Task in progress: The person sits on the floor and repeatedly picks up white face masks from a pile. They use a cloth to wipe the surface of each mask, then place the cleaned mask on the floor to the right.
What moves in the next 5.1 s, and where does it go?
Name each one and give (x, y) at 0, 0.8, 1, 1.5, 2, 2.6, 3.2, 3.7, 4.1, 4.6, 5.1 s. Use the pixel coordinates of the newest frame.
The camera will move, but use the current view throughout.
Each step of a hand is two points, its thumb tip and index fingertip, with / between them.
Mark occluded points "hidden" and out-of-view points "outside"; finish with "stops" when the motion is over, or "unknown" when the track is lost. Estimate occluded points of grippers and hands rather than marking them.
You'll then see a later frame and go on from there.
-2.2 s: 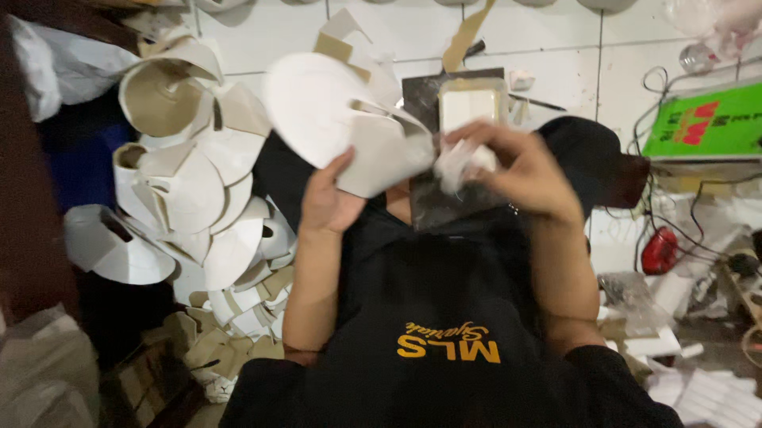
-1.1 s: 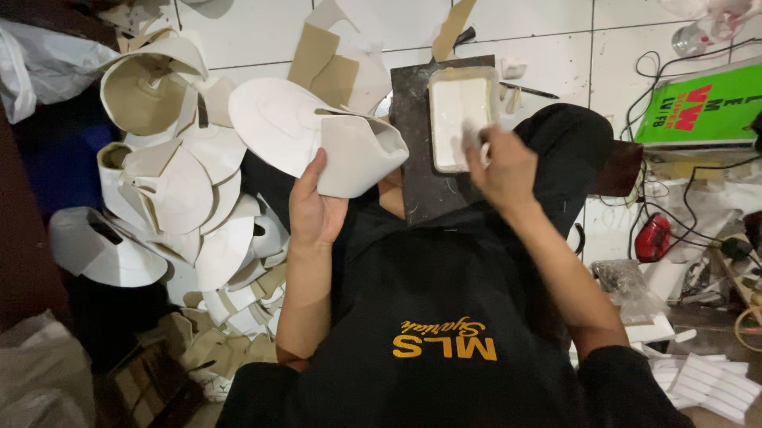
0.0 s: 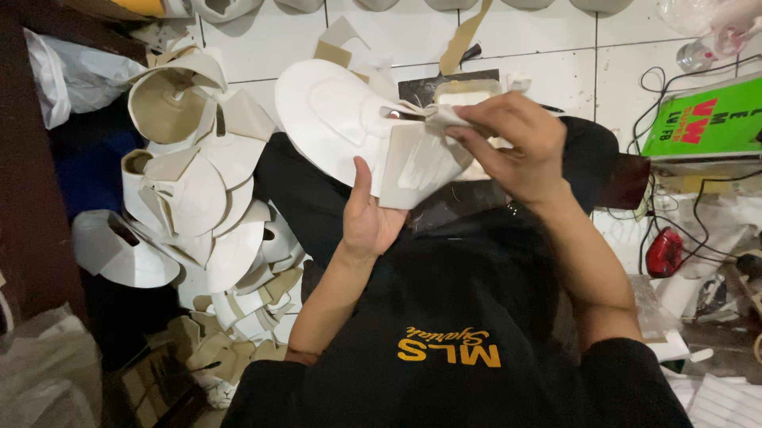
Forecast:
white mask-shaped shoe upper: (371, 133) (383, 138) (387, 145) (393, 153) (393, 153) (384, 139) (413, 139) (407, 140) (404, 134) (404, 147) (425, 152)
small folded white cloth: (448, 118) (434, 113) (399, 198) (454, 171) (462, 156) (446, 143) (459, 151) (458, 120) (433, 156) (493, 116) (452, 192)
left hand: (356, 161)/(405, 131) (353, 157)/(410, 126) (339, 155)/(391, 122) (346, 159)/(390, 132) (348, 159)/(388, 134) (340, 162)/(397, 124) (375, 151)/(413, 126) (364, 156)/(408, 127) (366, 160)/(418, 131) (355, 153)/(398, 127) (371, 161)/(420, 142)
right hand: (447, 148)/(454, 137) (441, 149)/(445, 143) (430, 204)/(430, 193) (455, 192)/(462, 181) (467, 177)/(476, 170) (464, 148)/(475, 137) (466, 148)/(477, 138) (465, 137)/(465, 127) (442, 170)/(435, 162) (490, 134)/(496, 122) (460, 195)/(457, 183)

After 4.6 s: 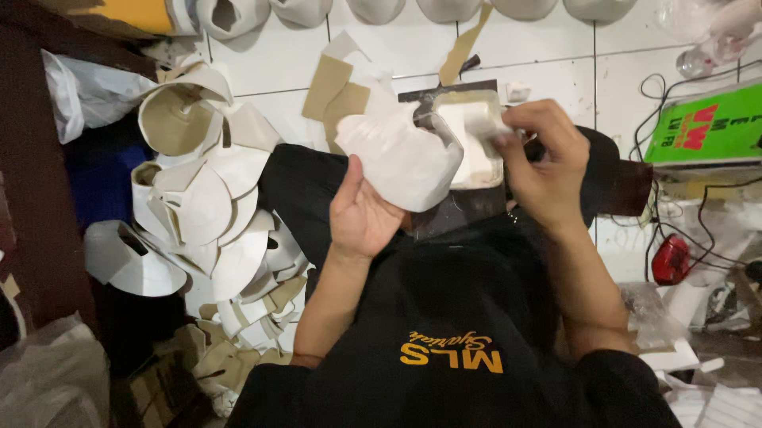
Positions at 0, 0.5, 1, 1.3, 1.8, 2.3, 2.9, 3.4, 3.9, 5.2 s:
white mask-shaped shoe upper: (400, 155) (421, 160) (406, 145) (407, 155) (408, 156) (412, 164) (412, 151) (414, 167) (416, 172) (410, 163)
small folded white cloth: (486, 124) (446, 199) (463, 139) (453, 135) (456, 143) (459, 189) (417, 179) (445, 141) (453, 128) (429, 184)
left hand: (352, 162)/(394, 135) (368, 169)/(417, 150) (413, 188)/(412, 151) (373, 171)/(409, 145) (356, 162)/(397, 140) (353, 152)/(404, 133) (374, 171)/(422, 141) (372, 177)/(425, 152) (369, 177)/(419, 149) (377, 168)/(416, 145)
right hand: (483, 141)/(489, 129) (454, 202)/(451, 190) (479, 159)/(485, 149) (454, 160)/(458, 163) (462, 177)/(466, 174) (464, 197)/(466, 186) (430, 185)/(429, 184) (448, 157)/(448, 157) (450, 152)/(448, 151) (441, 187)/(437, 184)

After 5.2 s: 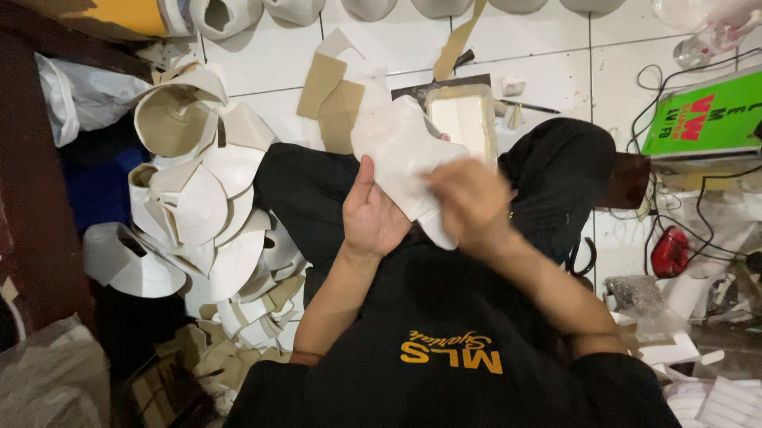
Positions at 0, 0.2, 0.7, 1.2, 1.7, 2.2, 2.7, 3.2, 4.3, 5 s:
white mask-shaped shoe upper: (402, 160) (406, 160) (402, 155) (405, 146) (416, 172) (407, 159) (400, 153) (408, 163) (391, 133) (390, 139)
small folded white cloth: (419, 181) (438, 163) (418, 180) (398, 181) (457, 171) (445, 158) (442, 169) (462, 178) (403, 181) (449, 139)
left hand: (369, 166)/(409, 142) (364, 162)/(408, 137) (354, 172)/(414, 142) (352, 181)/(418, 151) (351, 165)/(400, 137) (353, 175)/(412, 143) (351, 180)/(410, 144) (350, 173)/(388, 136) (340, 185)/(411, 131) (333, 178)/(388, 128)
right hand: (431, 184)/(427, 181) (445, 180)/(436, 181) (428, 188)/(422, 187) (416, 183)/(416, 183) (471, 173)/(476, 167) (446, 169)/(446, 167) (444, 185)/(446, 172) (459, 184)/(458, 174) (427, 175)/(428, 174) (453, 165)/(454, 156)

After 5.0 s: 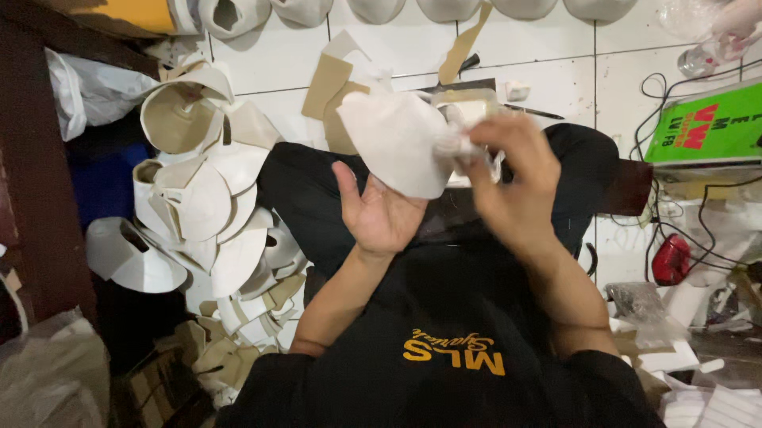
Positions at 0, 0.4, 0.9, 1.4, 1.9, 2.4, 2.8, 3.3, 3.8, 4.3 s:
white mask-shaped shoe upper: (396, 143) (388, 158) (389, 157) (373, 164) (288, 31) outside outside hidden hidden hidden
small folded white cloth: (455, 144) (458, 138) (430, 158) (429, 173) (323, 23) (312, 51) (306, 67) (455, 157) (450, 178) (443, 169)
left hand: (339, 180)/(394, 132) (375, 164)/(398, 141) (338, 175)/(384, 129) (334, 171)/(376, 135) (325, 165)/(331, 156) (272, 172)/(282, 181) (309, 166)/(305, 160) (356, 159)/(365, 179) (450, 208)/(434, 194) (382, 193)/(382, 187)
right hand: (458, 170)/(459, 160) (458, 151)/(461, 130) (435, 176)/(433, 170) (432, 180)/(434, 166) (325, 30)/(326, 19) outside (307, 86)/(302, 71) (461, 157)/(466, 146) (456, 193)/(466, 174) (452, 175)/(450, 169)

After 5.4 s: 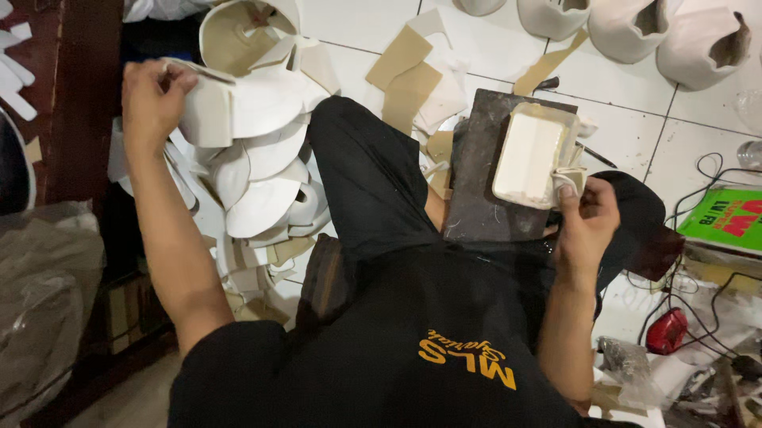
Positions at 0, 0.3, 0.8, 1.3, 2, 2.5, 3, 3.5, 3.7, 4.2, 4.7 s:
white mask-shaped shoe upper: (226, 105) (379, 79) (527, 127) (449, 128) (393, 128) (406, 133) (450, 139) (459, 147) (463, 146) (469, 145) (471, 145)
small folded white cloth: (568, 183) (493, 185) (556, 155) (560, 164) (534, 133) (548, 179) (514, 189) (536, 143) (473, 206) (526, 137) (565, 129)
left hand: (197, 84)/(194, 80) (314, 59)/(313, 67) (452, 150)/(456, 125) (417, 148)/(447, 136) (390, 147)/(408, 121) (404, 143)/(424, 121) (454, 151)/(494, 139) (444, 156)/(503, 151) (426, 142)/(504, 134) (446, 152)/(518, 148) (444, 151)/(501, 136)
right hand: (566, 192)/(574, 188) (498, 207)/(486, 182) (562, 168)/(556, 151) (570, 166)/(557, 154) (535, 149)/(546, 149) (544, 194)/(555, 190) (524, 195)/(530, 183) (544, 155)/(552, 152) (499, 211)/(499, 207) (531, 159)/(535, 152) (558, 146)/(571, 138)

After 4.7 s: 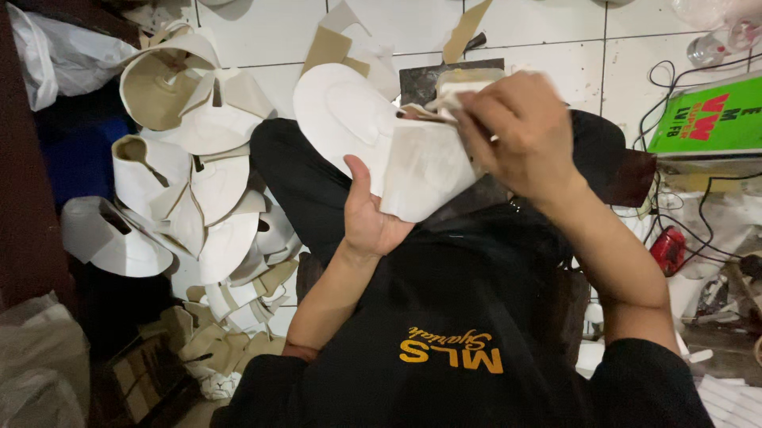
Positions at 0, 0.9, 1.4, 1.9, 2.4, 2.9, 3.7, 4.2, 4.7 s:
white mask-shaped shoe upper: (387, 143) (373, 148) (394, 142) (384, 141) (402, 138) (399, 145) (400, 150) (400, 144) (391, 144)
small folded white cloth: (452, 107) (446, 135) (458, 128) (430, 149) (399, 189) (455, 139) (433, 170) (413, 169) (414, 165)
left hand: (349, 162)/(410, 126) (334, 154)/(389, 113) (338, 160)/(390, 127) (352, 158)/(403, 115) (351, 159)/(406, 119) (359, 165)/(406, 130) (353, 168)/(411, 130) (349, 174)/(437, 144) (356, 177)/(422, 137)
right hand: (452, 126)/(462, 114) (452, 155)/(454, 146) (457, 142)/(468, 131) (451, 149)/(448, 150) (426, 183)/(427, 178) (465, 151)/(462, 140) (446, 174)/(442, 166) (431, 170)/(437, 173) (441, 162)/(449, 163)

